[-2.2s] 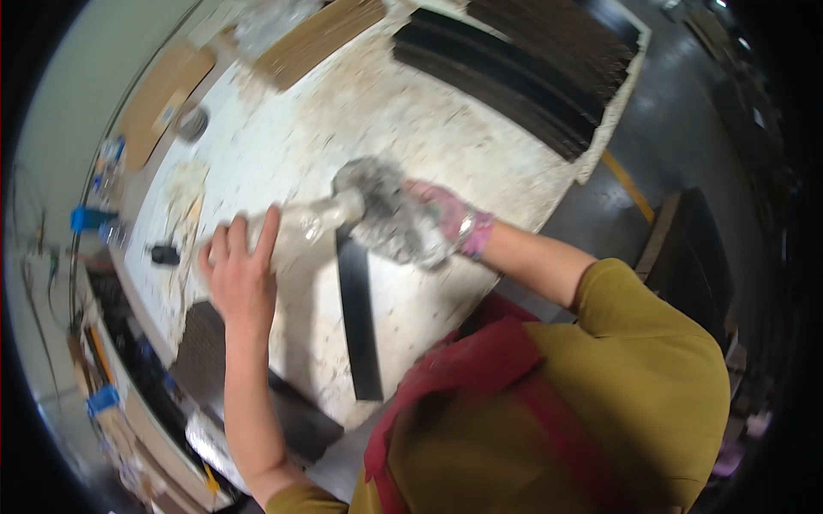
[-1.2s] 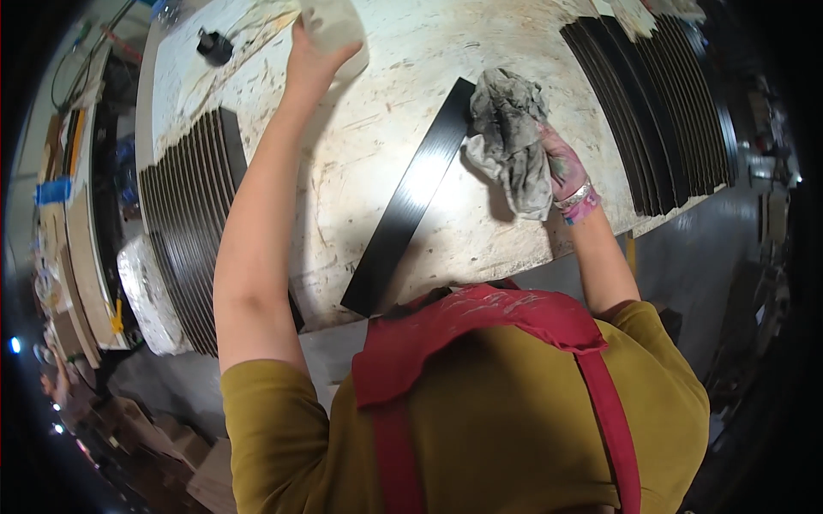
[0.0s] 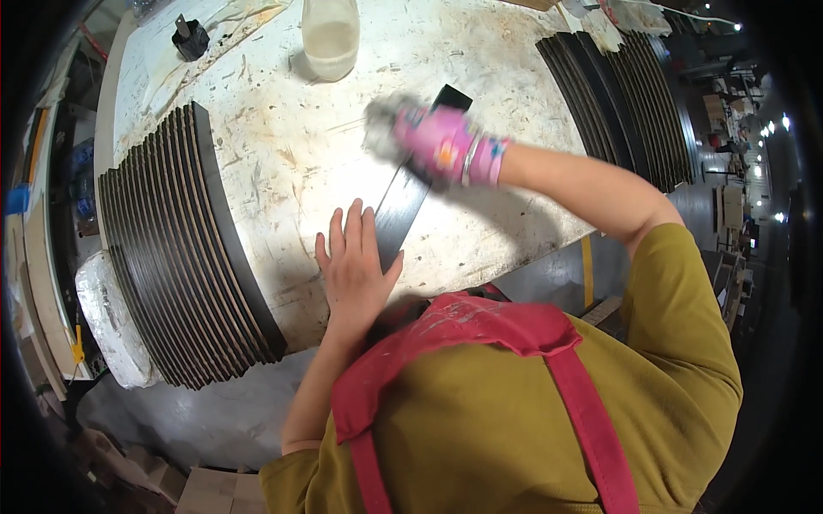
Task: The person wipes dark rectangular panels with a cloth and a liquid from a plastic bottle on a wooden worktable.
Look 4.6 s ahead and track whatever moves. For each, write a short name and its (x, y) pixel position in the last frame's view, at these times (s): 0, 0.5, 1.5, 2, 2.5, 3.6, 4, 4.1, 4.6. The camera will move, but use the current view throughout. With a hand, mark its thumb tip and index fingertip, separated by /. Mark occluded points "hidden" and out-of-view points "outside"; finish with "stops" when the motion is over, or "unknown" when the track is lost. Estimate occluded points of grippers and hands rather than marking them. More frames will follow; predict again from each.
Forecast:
stained grey cloth: (390, 128) (360, 183) (428, 106) (491, 65) (452, 86) (396, 135) (490, 148) (502, 166) (506, 186)
dark rectangular panel: (403, 203) (403, 203) (403, 203) (403, 203) (393, 232) (379, 237) (389, 223) (390, 222) (570, 102)
left hand: (392, 256)/(362, 213) (389, 261)/(359, 218) (383, 261)/(345, 224) (376, 286)/(340, 245) (349, 292)/(314, 261) (356, 324)/(329, 303) (358, 325)/(333, 297) (355, 317)/(340, 289) (575, 137)/(566, 137)
right hand: (410, 148)/(401, 134) (396, 172)/(393, 156) (435, 107)/(431, 86) (466, 76)/(464, 54) (457, 87)/(448, 65) (386, 146)/(396, 136) (485, 117)/(486, 114) (491, 152)/(489, 138) (472, 203)/(472, 192)

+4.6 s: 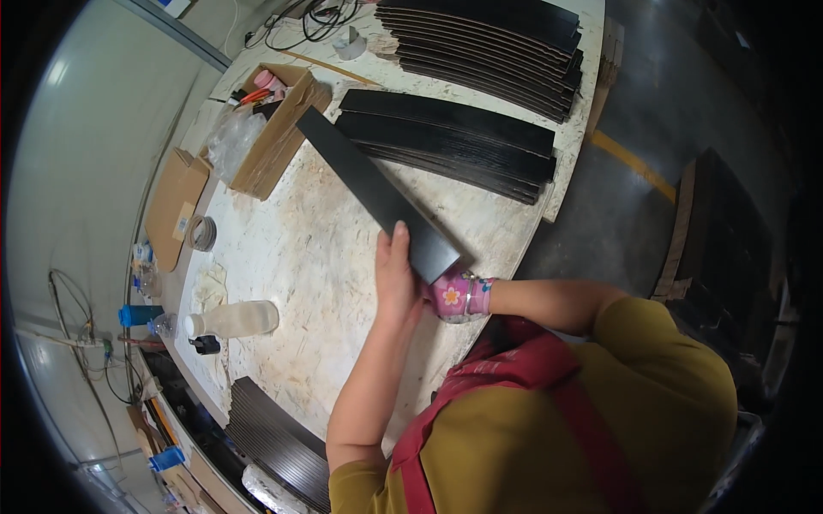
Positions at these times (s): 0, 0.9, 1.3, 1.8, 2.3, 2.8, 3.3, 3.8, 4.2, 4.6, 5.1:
stained grey cloth: (423, 283) (448, 308) (386, 307) (329, 340) (296, 380) (339, 402) (333, 389) (290, 411) (270, 416) (283, 396) (292, 389)
dark rectangular panel: (377, 193) (438, 137) stops
left hand: (394, 228)/(402, 222) (420, 229)/(421, 220) (354, 321)/(346, 307) (283, 370)/(281, 362) (227, 403)/(226, 386) (334, 454)/(332, 442) (300, 407)/(263, 389) (248, 394)/(245, 376) (219, 419)/(215, 397) (220, 407)/(220, 394) (219, 401)/(234, 402)
right hand: (423, 306)/(419, 296) (409, 294)/(410, 290) (376, 268)/(367, 270) (354, 305)/(344, 287) (351, 340)/(344, 331) (346, 353)/(336, 319) (297, 338)/(297, 326) (251, 419)/(228, 395) (302, 397)/(320, 376) (327, 341)/(343, 330) (330, 386)/(308, 355)

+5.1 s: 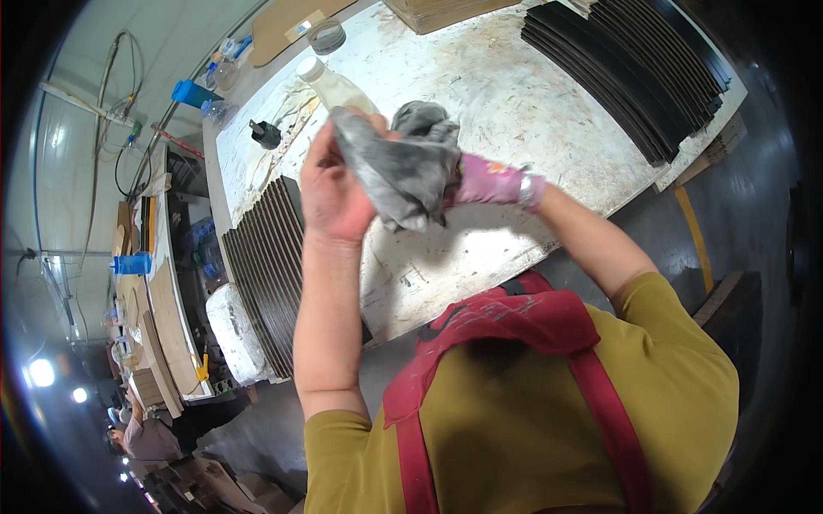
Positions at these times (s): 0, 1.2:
stained grey cloth: (405, 167) (427, 198)
left hand: (319, 120)/(348, 125) (365, 194)/(379, 185)
right hand: (432, 197)/(419, 160) (434, 213)/(417, 199)

